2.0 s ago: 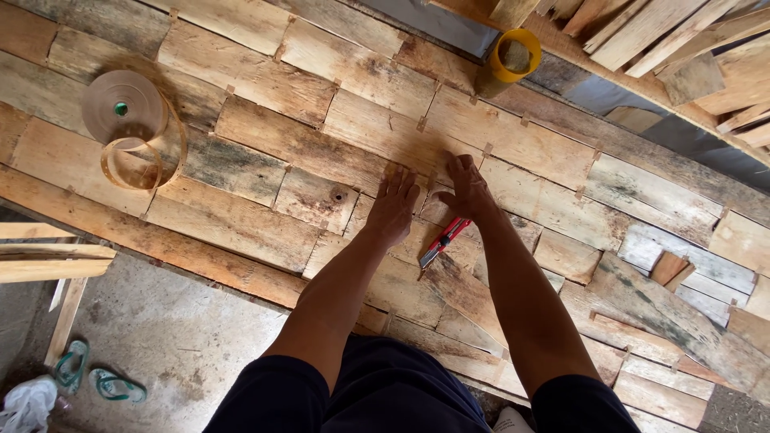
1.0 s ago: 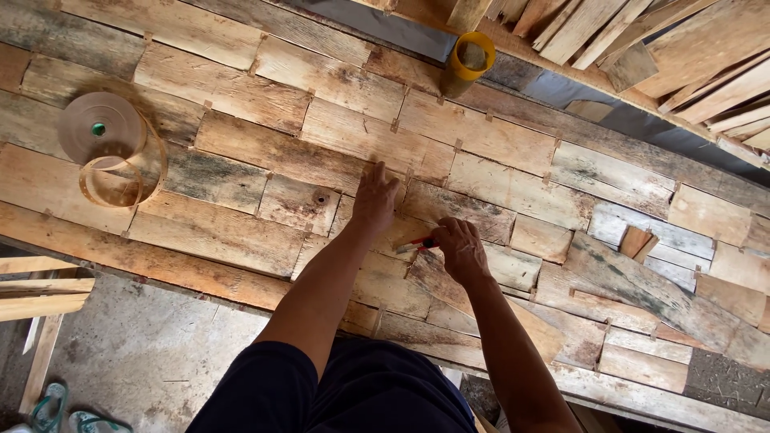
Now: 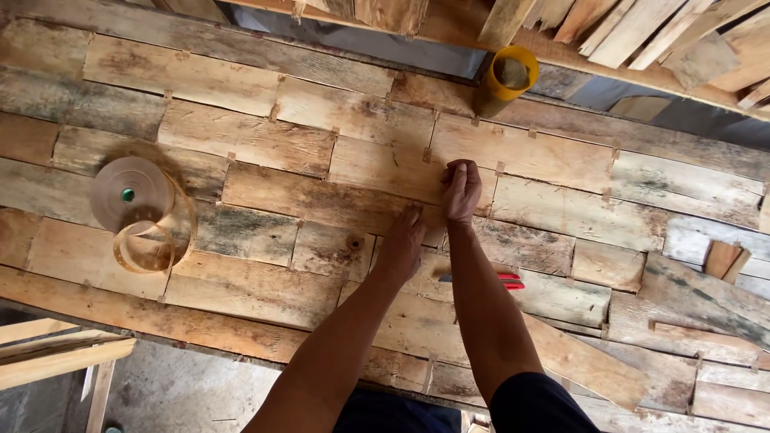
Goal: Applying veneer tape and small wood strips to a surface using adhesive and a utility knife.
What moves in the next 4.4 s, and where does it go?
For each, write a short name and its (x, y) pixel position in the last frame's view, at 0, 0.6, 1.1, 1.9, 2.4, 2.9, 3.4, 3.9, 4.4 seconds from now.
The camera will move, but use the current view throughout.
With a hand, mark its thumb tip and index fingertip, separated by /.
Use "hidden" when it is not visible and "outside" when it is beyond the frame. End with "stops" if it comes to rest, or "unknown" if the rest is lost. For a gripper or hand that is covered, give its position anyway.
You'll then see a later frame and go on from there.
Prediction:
red utility knife: (496, 280) (496, 280) (487, 311) (441, 330) (344, 389) (100, 396) outside outside outside
left hand: (414, 244)/(422, 225) (423, 234)/(421, 212) (355, 332)/(353, 328) outside outside outside outside outside outside
right hand: (463, 160)/(450, 163) (488, 295)/(484, 272) (497, 297)/(493, 293) (433, 320)/(429, 324) (346, 372)/(346, 375) (126, 380)/(134, 382) outside/(6, 322) outside outside

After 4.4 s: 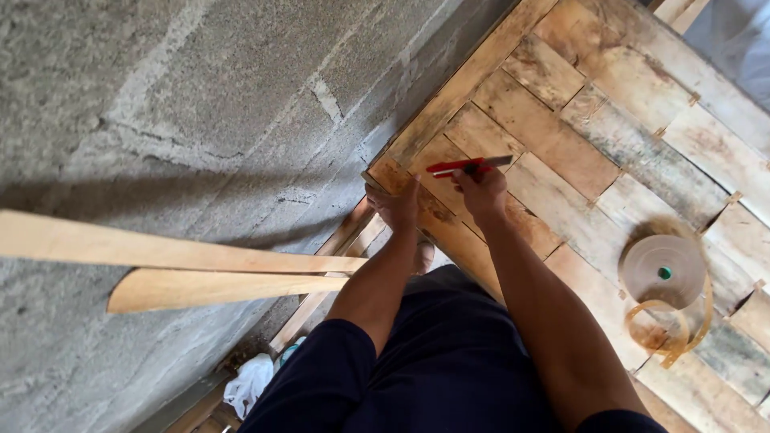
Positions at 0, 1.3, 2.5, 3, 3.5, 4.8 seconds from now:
red utility knife: (469, 166) (435, 148) (433, 148) (412, 139) (410, 138) (484, 115)
left hand: (417, 178)/(365, 184) (420, 176)/(366, 180) (392, 175)/(365, 179) (390, 178)/(365, 179) (392, 178)/(365, 180) (442, 182)/(429, 152)
right hand: (457, 172)/(458, 171) (432, 153)/(438, 148) (427, 156)/(433, 151) (409, 143)/(416, 138) (407, 146)/(412, 139) (475, 118)/(483, 115)

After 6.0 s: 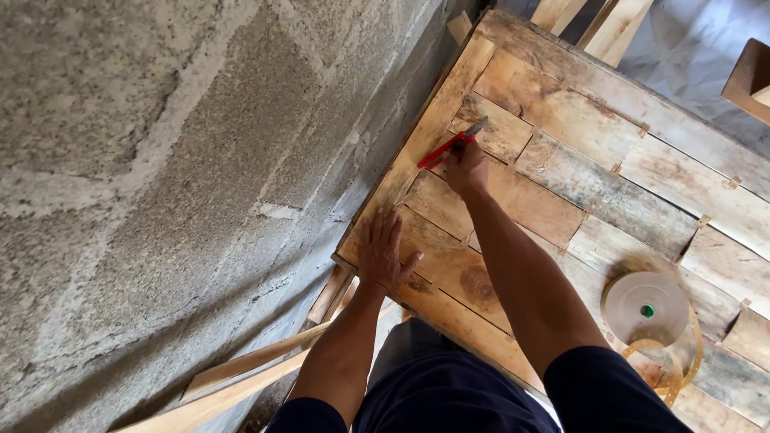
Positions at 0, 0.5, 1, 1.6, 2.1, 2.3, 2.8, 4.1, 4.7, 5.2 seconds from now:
red utility knife: (452, 144) (457, 145) (449, 147) (484, 105) (476, 99) (514, 71) (501, 65) (534, 23) (603, 71) (594, 79)
right hand: (446, 153)/(455, 148) (450, 153)/(460, 147) (444, 159)/(452, 151) (474, 117)/(482, 109) (467, 116)/(468, 108) (507, 76)/(519, 73) (500, 70)/(510, 62) (530, 27)/(541, 19) (591, 75)/(603, 69) (589, 83)/(598, 74)

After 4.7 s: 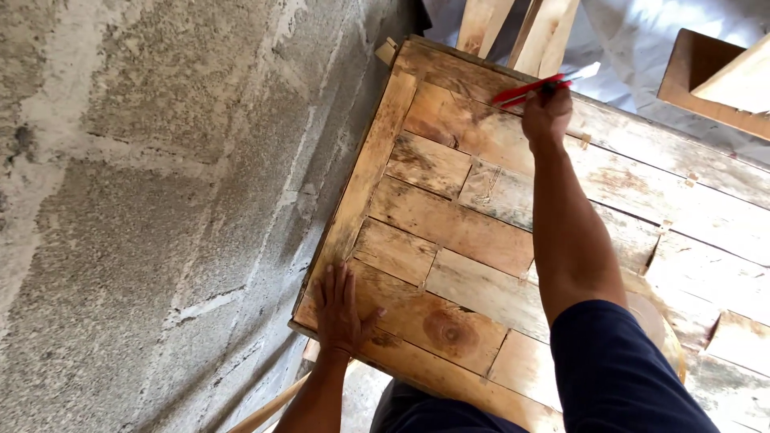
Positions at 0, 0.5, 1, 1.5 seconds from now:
red utility knife: (544, 87) (535, 98) (516, 130) (511, 136)
right hand: (533, 92)/(544, 85) (532, 102)/(539, 92) (508, 137)/(515, 131) (503, 147)/(513, 136)

